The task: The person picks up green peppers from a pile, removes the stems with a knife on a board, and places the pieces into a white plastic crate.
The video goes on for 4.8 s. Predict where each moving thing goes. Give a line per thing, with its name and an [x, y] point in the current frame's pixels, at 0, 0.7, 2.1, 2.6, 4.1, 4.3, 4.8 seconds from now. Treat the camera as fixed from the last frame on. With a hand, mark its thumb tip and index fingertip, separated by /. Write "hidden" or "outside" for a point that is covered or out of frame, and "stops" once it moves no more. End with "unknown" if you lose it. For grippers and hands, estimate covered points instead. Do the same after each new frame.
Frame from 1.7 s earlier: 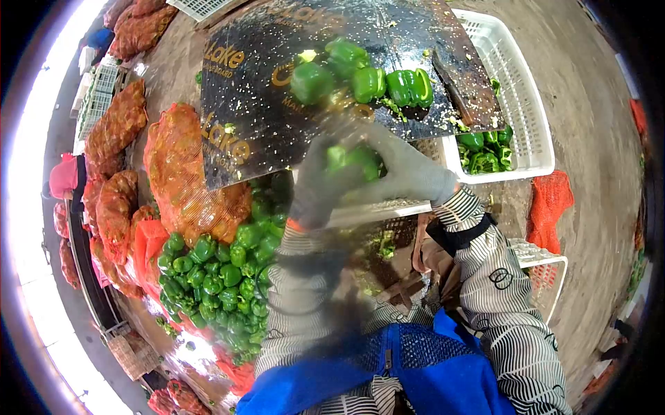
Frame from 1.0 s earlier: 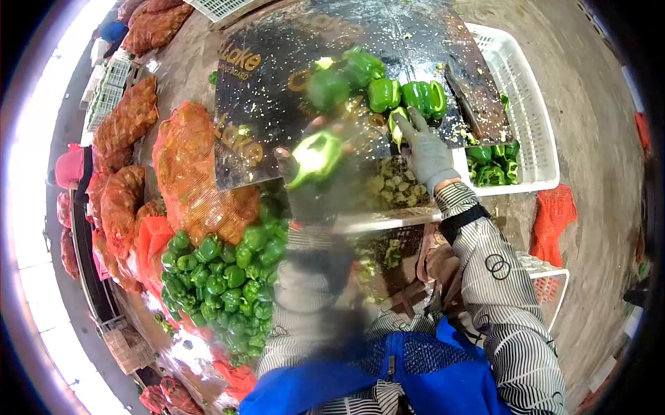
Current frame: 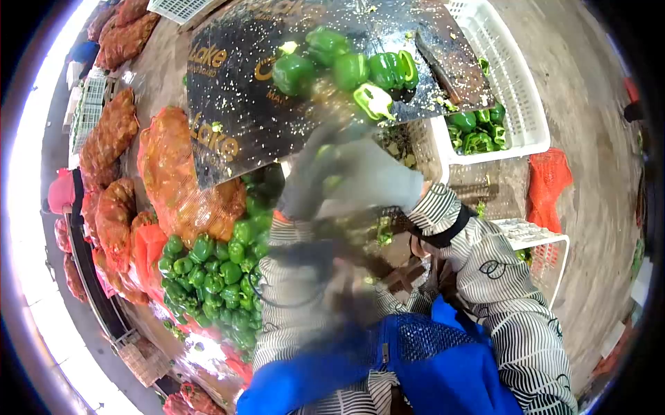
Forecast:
green pepper half: [328, 169] [281, 153] [415, 124] [367, 152] [369, 137] [419, 107] [509, 63]
small green pepper half: [348, 72] [348, 72] [348, 72] [348, 72] [348, 72] [348, 72] [363, 72]
left hand: [341, 147]/[337, 117] [242, 140]/[275, 115] [419, 149]/[398, 112] [378, 179]/[366, 149] [380, 167]/[368, 152] [380, 178]/[364, 142] [371, 82]/[362, 44]
right hand: [328, 186]/[322, 169] [367, 171]/[357, 143] [405, 75]/[390, 80] [341, 126]/[323, 116] [362, 97]/[354, 99] [423, 69]/[410, 69] [514, 70]/[520, 60]

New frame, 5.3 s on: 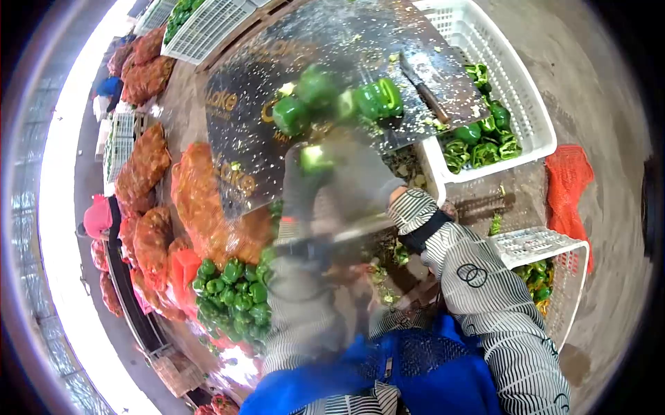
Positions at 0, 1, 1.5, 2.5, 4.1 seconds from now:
small green pepper half: [316, 159] [283, 183] [295, 181] [315, 181] [353, 140]
left hand: [325, 164]/[304, 141] [272, 194]/[270, 169] [274, 203]/[268, 161] [298, 173]/[300, 157] [360, 158]/[350, 138]
right hand: [341, 163]/[325, 147] [292, 210]/[283, 173] [287, 210]/[283, 199] [303, 206]/[300, 194] [361, 147]/[357, 117]

